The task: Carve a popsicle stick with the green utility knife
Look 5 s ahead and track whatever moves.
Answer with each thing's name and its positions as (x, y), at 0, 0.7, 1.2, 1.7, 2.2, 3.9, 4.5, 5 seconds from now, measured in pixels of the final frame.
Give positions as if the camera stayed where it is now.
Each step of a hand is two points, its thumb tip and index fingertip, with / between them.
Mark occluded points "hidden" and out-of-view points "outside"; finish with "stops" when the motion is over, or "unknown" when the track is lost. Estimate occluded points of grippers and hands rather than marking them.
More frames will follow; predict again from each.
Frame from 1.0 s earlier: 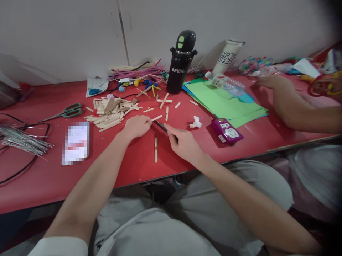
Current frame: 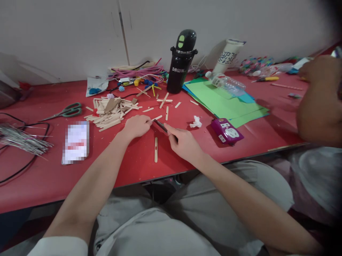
wooden popsicle stick: (154, 119) (155, 119) (155, 119) (155, 119) (155, 119) (152, 114) (200, 121) (152, 109)
green and black utility knife: (166, 129) (168, 129) (168, 128) (167, 129) (167, 130) (169, 126) (131, 97) (161, 105)
left hand: (151, 121)/(150, 126) (150, 121)/(149, 126) (151, 121)/(150, 126) (151, 121)/(149, 127) (150, 121)/(150, 126) (147, 116)/(146, 123) (186, 130)/(180, 139) (145, 114)/(139, 127)
right hand: (171, 135)/(163, 125) (174, 134)/(166, 124) (173, 133)/(166, 124) (173, 134)/(166, 123) (173, 135)/(165, 125) (170, 131)/(164, 122) (130, 101)/(125, 105) (162, 114)/(161, 108)

